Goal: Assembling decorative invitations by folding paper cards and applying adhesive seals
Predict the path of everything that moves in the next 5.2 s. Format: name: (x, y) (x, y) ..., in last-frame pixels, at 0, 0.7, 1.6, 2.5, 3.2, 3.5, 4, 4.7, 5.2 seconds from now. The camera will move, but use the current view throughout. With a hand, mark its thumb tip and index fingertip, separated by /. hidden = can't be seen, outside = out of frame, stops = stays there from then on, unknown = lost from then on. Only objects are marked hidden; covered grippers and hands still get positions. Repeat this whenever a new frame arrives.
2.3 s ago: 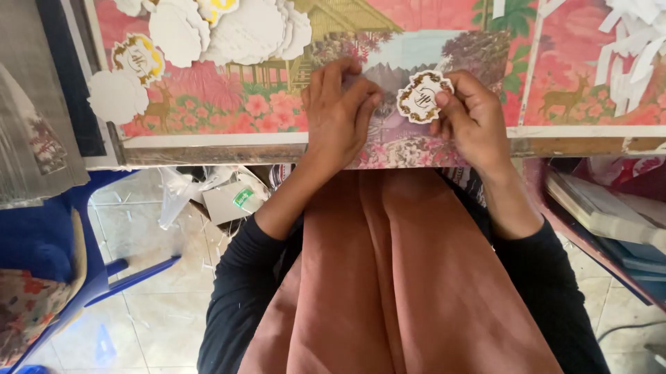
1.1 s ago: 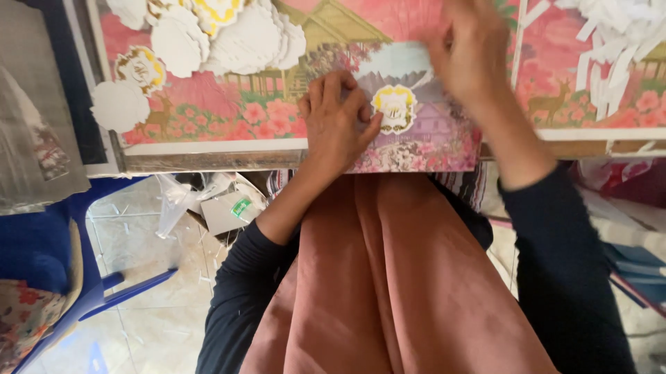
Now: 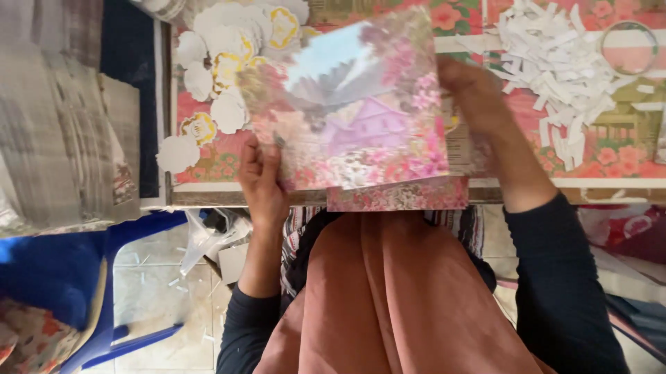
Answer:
white and gold monogram seal: hidden hidden (278, 80) (425, 148) (412, 145) (389, 157) (387, 162) (371, 165) (371, 165)
floral gatefold invitation card: (349, 102) (392, 160) stops
stack of floral invitation cards: (26, 135) (26, 135) (26, 135) (26, 135) (26, 135) (26, 135) (26, 135) (26, 135) outside
left hand: (273, 147)/(269, 140) (337, 175)/(324, 163) (290, 97)/(294, 103) (421, 164)/(424, 168) (373, 148)/(373, 149) (380, 162)/(370, 167) (382, 162)/(366, 172) outside outside
right hand: (443, 74)/(421, 73) (467, 129)/(467, 109) (417, 144)/(421, 119) (431, 143)/(431, 142) (424, 156)/(433, 134) (404, 164)/(410, 144) (401, 166)/(405, 152) (413, 142)/(422, 132) (364, 139)/(370, 108)

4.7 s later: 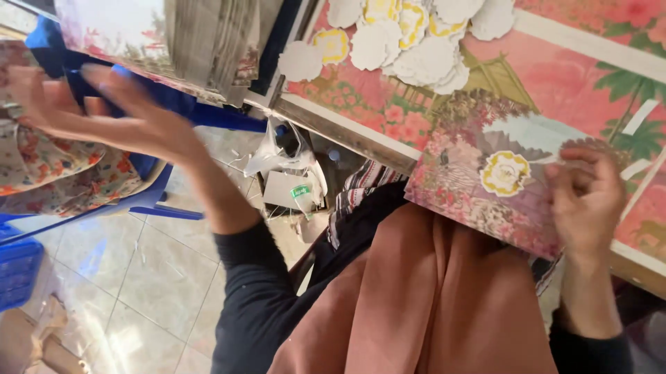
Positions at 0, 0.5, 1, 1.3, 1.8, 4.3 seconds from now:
stack of floral invitation cards: (135, 26) (176, 34) outside (196, 5) (245, 69) (625, 30)
stack of floral invitation cards: (224, 47) (224, 47) hidden hidden hidden (219, 30)
left hand: (101, 74)/(30, 93) (130, 40)/(125, 46) (149, 68)/(149, 71) (200, 102)/(175, 101) (221, 159)/(250, 133) (198, 35)/(211, 56)
right hand: (551, 163)/(567, 157) (517, 137)/(539, 106) (258, 13)/outside (249, 32)/(275, 22) (349, 150)/(366, 49) unknown

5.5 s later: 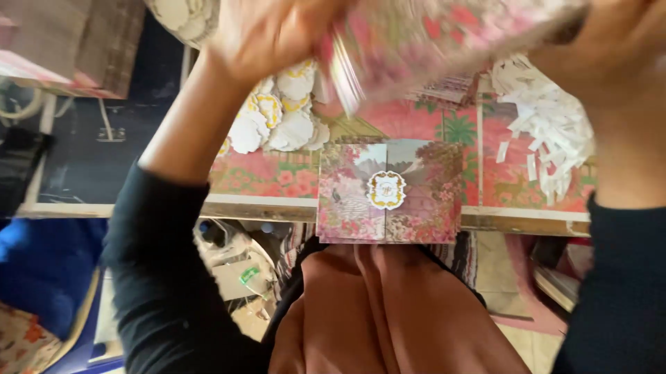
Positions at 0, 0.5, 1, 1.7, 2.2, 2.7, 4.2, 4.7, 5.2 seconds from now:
white scalloped seal: hidden hidden hidden (182, 166) (161, 172) hidden (165, 103) stops
white and gold monogram seal: (207, 146) (207, 146) (207, 146) (207, 146) (207, 146) (193, 156) (244, 129) (380, 192) (399, 188)
stack of floral invitation cards: (447, 31) (410, 29) (386, 28) hidden hidden hidden hidden hidden hidden

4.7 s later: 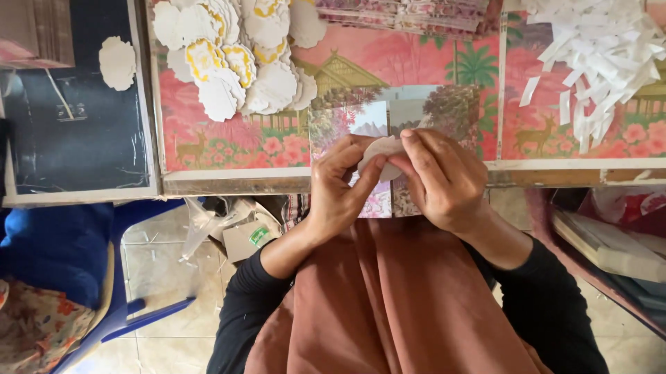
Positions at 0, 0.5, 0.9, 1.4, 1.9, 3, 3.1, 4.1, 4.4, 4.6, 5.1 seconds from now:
white and gold monogram seal: (383, 157) (406, 149) (409, 131) (409, 147) (390, 154) (392, 154) (392, 154) hidden hidden hidden hidden
white and gold monogram seal: hidden hidden hidden hidden hidden (224, 92) (227, 91) (247, 89) (252, 89) (351, 127) (403, 142)
floral gatefold invitation card: hidden hidden hidden hidden hidden hidden (442, 42) (384, 117) stops
white adhesive backing strip: hidden hidden (509, 69) (477, 63) stops
left hand: (381, 159)/(385, 150) (408, 164)/(414, 153) (399, 144)/(400, 117) (372, 144)/(367, 142) (380, 152)/(364, 162) (229, 115)/(203, 95) (234, 117)/(196, 87) (230, 101)/(221, 104) (247, 106)/(239, 111) (338, 138)/(327, 120) (403, 157)/(398, 171)
right hand: (391, 156)/(402, 133) (418, 133)/(423, 136) (513, 79)/(542, 46) (424, 148)/(431, 131) (401, 152)/(408, 135) unknown

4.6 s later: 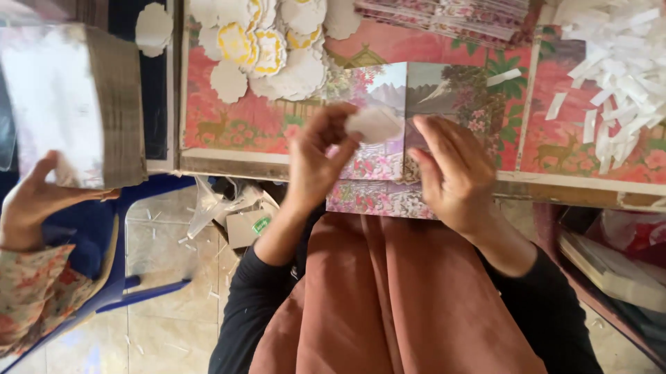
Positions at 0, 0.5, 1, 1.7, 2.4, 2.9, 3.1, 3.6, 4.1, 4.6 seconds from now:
white and gold monogram seal: (374, 125) (423, 145) (426, 135) (417, 137) (404, 148) (405, 147) (405, 147) hidden hidden hidden
white and gold monogram seal: (229, 81) (229, 81) (229, 81) (229, 81) (229, 81) (229, 81) (229, 81) (222, 81) (418, 150) (428, 152)
floral gatefold invitation card: (406, 122) (406, 122) (406, 122) (414, 141) (409, 143) (409, 143) (409, 143) hidden hidden hidden
floral gatefold invitation card: hidden hidden hidden hidden hidden hidden hidden (438, 87) (402, 153) (402, 153)
left hand: (359, 134)/(350, 115) (422, 160)/(415, 173) (418, 143)/(399, 161) (387, 145)/(386, 148) (394, 149)/(376, 158) (375, 137)/(360, 131) (281, 88)/(253, 71) (220, 85)/(218, 97) (409, 164)/(408, 164) (429, 168)/(422, 180)
right hand: (414, 150)/(417, 123) (431, 137)/(437, 124) (525, 115)/(547, 83) (434, 140)/(439, 118) (416, 148)/(420, 127) (432, 100)/(447, 82) unknown

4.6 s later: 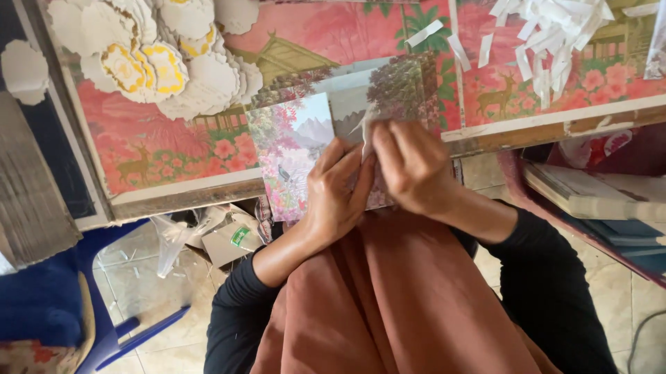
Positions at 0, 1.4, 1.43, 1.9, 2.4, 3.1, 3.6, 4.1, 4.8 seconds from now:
white and gold monogram seal: (367, 137) (346, 151) (347, 151) (348, 151) (348, 151) hidden hidden hidden hidden
white and gold monogram seal: hidden hidden hidden hidden (136, 71) (286, 114) (337, 134) (358, 128) (375, 99)
left hand: (371, 156)/(367, 170) (330, 151)/(317, 164) (330, 151)/(317, 164) (301, 141)/(283, 134) (158, 75)/(116, 62) (274, 131)/(279, 130) (339, 152)/(342, 168) (361, 147)/(365, 137) (362, 137)/(362, 110)
right hand: (380, 126)/(378, 125) (357, 151)/(360, 133) (356, 151)/(360, 134) (373, 65)/(383, 39) unknown

